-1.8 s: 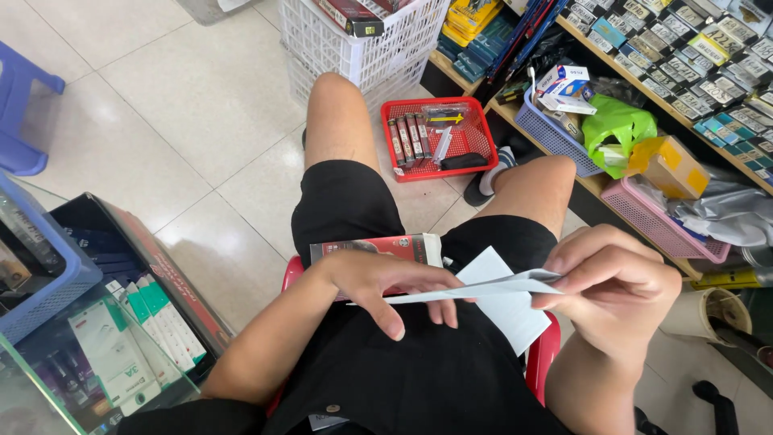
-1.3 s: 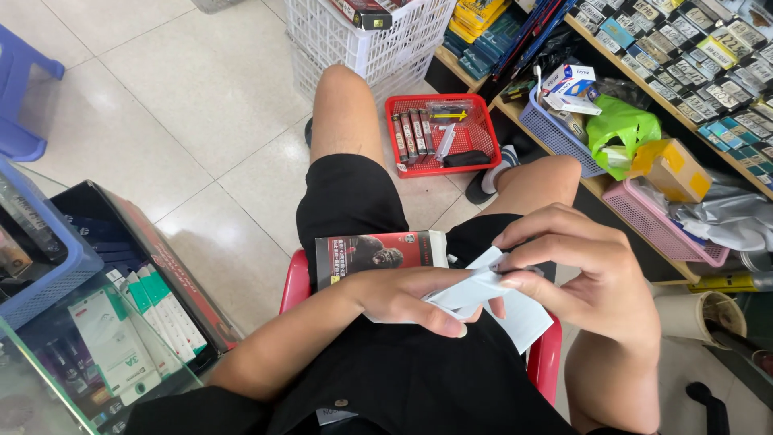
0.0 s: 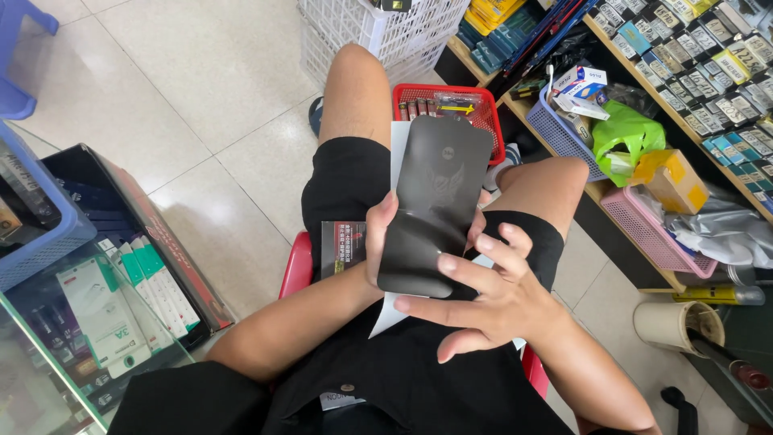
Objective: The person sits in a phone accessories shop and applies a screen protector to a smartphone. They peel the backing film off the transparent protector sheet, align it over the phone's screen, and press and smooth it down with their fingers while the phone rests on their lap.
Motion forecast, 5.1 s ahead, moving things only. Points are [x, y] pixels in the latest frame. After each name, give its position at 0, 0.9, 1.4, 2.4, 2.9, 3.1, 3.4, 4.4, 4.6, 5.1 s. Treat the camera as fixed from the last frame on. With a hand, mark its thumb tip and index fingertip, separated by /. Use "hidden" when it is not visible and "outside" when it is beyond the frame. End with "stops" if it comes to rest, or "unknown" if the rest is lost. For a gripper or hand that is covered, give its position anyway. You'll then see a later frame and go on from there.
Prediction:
white paper sleeve: [396, 230] [482, 234] [468, 225] [468, 270] [476, 279] [477, 277] [478, 276] [475, 269] [477, 271] [481, 271]
black screen protector: [435, 205] [498, 252] [501, 280] [643, 307] [580, 291] [555, 278] [557, 270] [592, 285] [594, 301] [591, 293]
left hand: [386, 188]/[470, 209] [476, 275]/[521, 279] [466, 226]/[502, 207] [467, 260]/[493, 256] [488, 277]/[498, 264] [492, 281]/[501, 261] [497, 283]/[499, 257] [489, 273]/[490, 255] [494, 278]/[497, 259] [495, 280]/[493, 262]
right hand: [440, 364]/[411, 305] [532, 230]/[529, 219] [549, 262]/[539, 248] outside/[738, 315] [710, 342]/[690, 310] [652, 314]/[628, 295] [643, 301]/[613, 285] [706, 324]/[701, 307] [740, 347]/[730, 326] [714, 333]/[699, 311]

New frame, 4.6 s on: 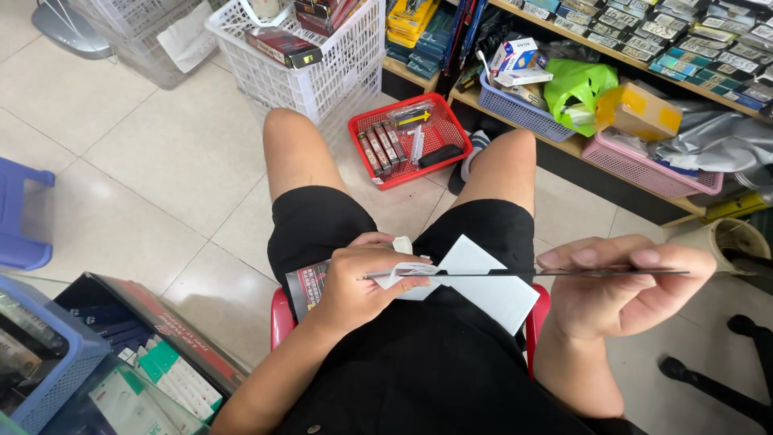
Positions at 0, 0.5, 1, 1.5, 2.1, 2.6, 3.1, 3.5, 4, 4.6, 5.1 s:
white paper sleeve: [408, 279] [413, 278] [418, 277] [419, 278] [426, 279] [428, 270] [403, 267] [420, 257] [447, 231] [425, 260] [482, 216]
black screen protector: [519, 273] [505, 268] [527, 261] [525, 263] [532, 256] [496, 242] [418, 246] [432, 242] [504, 205] hidden hidden
red and black cardboard box: [314, 284] [314, 284] [314, 284] [314, 284] [314, 284] [314, 284] [314, 284] [314, 284] [314, 284] [314, 284] [358, 274]
left hand: [426, 281]/[424, 261] [428, 282]/[422, 266] [430, 284]/[422, 265] [430, 285]/[423, 267] [425, 283]/[416, 265] [427, 281]/[419, 263] [401, 267]/[400, 259] [411, 263]/[407, 257] [417, 262]/[415, 248] [423, 267]/[425, 256] [392, 309]/[401, 245]
right hand: [652, 277]/[652, 256] [615, 273]/[613, 252] [635, 266]/[630, 251] [634, 271]/[629, 253] [622, 264]/[639, 240] [538, 236]/[595, 211] [437, 270]/[460, 238] [462, 247]/[467, 236] [490, 220]/[507, 206] [431, 271]/[434, 205] [527, 210]/[523, 206]

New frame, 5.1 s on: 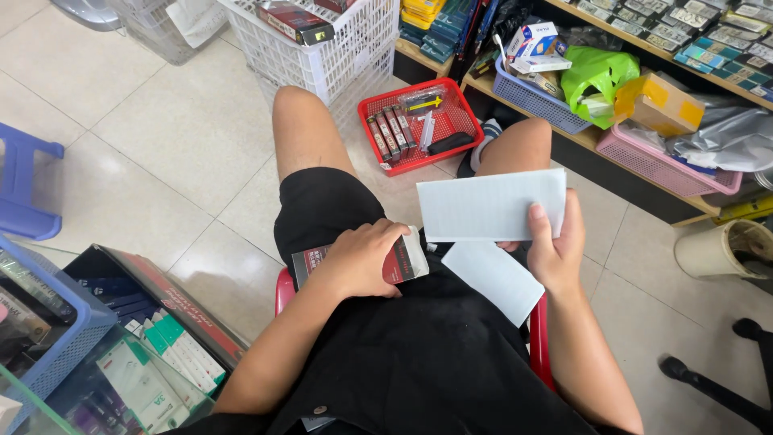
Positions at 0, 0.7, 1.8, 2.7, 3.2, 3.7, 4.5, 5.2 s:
white paper sleeve: [490, 207] [508, 241] hidden hidden hidden hidden hidden hidden
white paper sleeve: [493, 279] [493, 279] [495, 269] [463, 276] [442, 260] [451, 287] stops
black screen protector: hidden hidden hidden [466, 260] [473, 237] [488, 289] [471, 283] hidden
red and black cardboard box: [362, 261] [380, 219] [386, 262] [363, 256] stops
left hand: [395, 297]/[407, 233] [423, 253]/[414, 182] [411, 294]/[430, 210] [436, 335]/[477, 247] [442, 309]/[454, 273] [425, 323]/[448, 279] [438, 337]/[476, 278] [432, 333]/[466, 285]
right hand: [537, 202]/[533, 198] [561, 253]/[579, 247] [469, 249]/[470, 231] [486, 261]/[505, 252] [479, 263]/[475, 249] [505, 300]/[512, 282] [497, 304]/[503, 288] [496, 277]/[489, 270]

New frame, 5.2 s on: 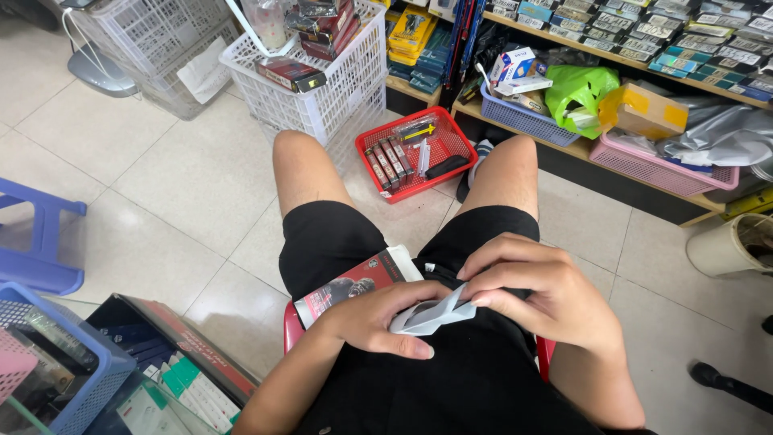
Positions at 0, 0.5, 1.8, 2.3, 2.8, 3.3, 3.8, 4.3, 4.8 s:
white paper sleeve: [435, 314] [433, 311] [387, 276] [408, 284] [362, 288] [376, 309] [385, 321] [375, 279] [380, 238]
black screen protector: hidden hidden [561, 266] [446, 279] [389, 237] [393, 239] [426, 264] [534, 240] [448, 306]
left hand: [426, 356]/[458, 306] [408, 335]/[463, 291] [353, 260]/[427, 273] [404, 296]/[461, 269] [345, 239]/[415, 222] [360, 246]/[407, 240] [392, 258]/[449, 276] [334, 235]/[426, 232] [359, 237]/[333, 197]
right hand: [479, 296]/[472, 291] [460, 305]/[457, 295] [671, 213]/[650, 215] [474, 227]/[469, 220] [415, 333]/[395, 283] [418, 339]/[383, 296] [446, 244]/[429, 184] [574, 217]/[561, 216] [457, 294]/[457, 286]

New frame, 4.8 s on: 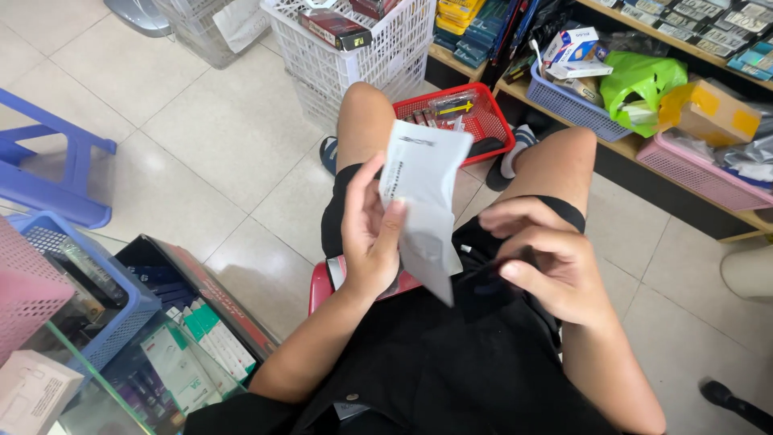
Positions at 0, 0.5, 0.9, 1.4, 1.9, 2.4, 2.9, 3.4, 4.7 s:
white paper sleeve: [423, 205] [429, 241] [449, 266] [484, 285] [478, 275] [470, 273] [467, 274] [456, 270] [477, 248]
black screen protector: [489, 284] [445, 274] [572, 240] [619, 289] [606, 277] [579, 280] [532, 274] [519, 273] hidden
left hand: [401, 201]/[378, 157] [420, 241]/[436, 228] [445, 257]/[440, 237] [474, 283]/[469, 261] [468, 272]/[470, 254] [477, 278]/[477, 264] [474, 280]/[472, 259] [460, 270]/[458, 254] [464, 257]/[459, 244]
right hand: [502, 273]/[500, 266] [446, 278]/[451, 265] [639, 223]/[641, 215] [733, 317]/[731, 289] [672, 299]/[701, 277] [645, 291]/[680, 276] [535, 273]/[566, 260] [505, 275]/[570, 256] [510, 267]/[524, 234]

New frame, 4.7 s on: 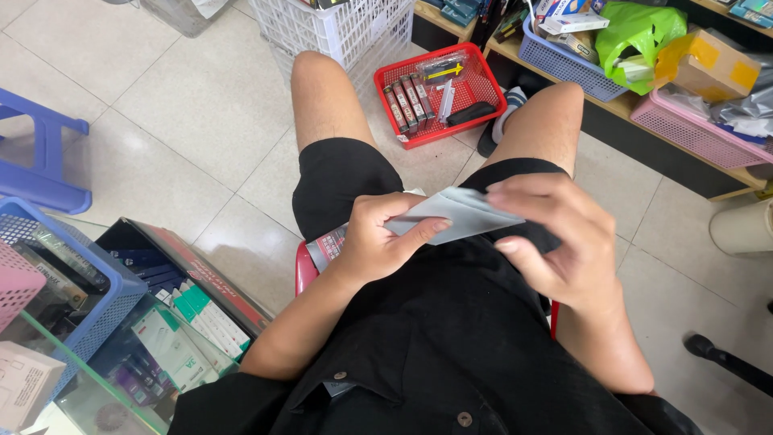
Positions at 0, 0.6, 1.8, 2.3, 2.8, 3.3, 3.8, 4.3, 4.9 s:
white paper sleeve: [457, 215] [531, 181] [544, 220] [541, 225] [504, 204] [454, 212] hidden hidden hidden
red and black cardboard box: [336, 244] [385, 234] [419, 212] [423, 214] [427, 213] [442, 213] [448, 210] [455, 212] [467, 229]
left hand: [445, 225]/[440, 213] [416, 267]/[420, 192] [450, 239]/[416, 146] [458, 242]/[426, 178] [459, 246]/[431, 154] [462, 262]/[439, 171] [459, 256]/[450, 190] [462, 258]/[454, 197] [459, 266]/[466, 215]
right hand: [490, 233]/[503, 197] [568, 183]/[600, 180] [590, 240]/[653, 245] [592, 244]/[655, 241] [534, 228]/[587, 204] [466, 250]/[466, 209] [481, 236]/[474, 200] [475, 231]/[488, 199] [483, 256]/[485, 219]

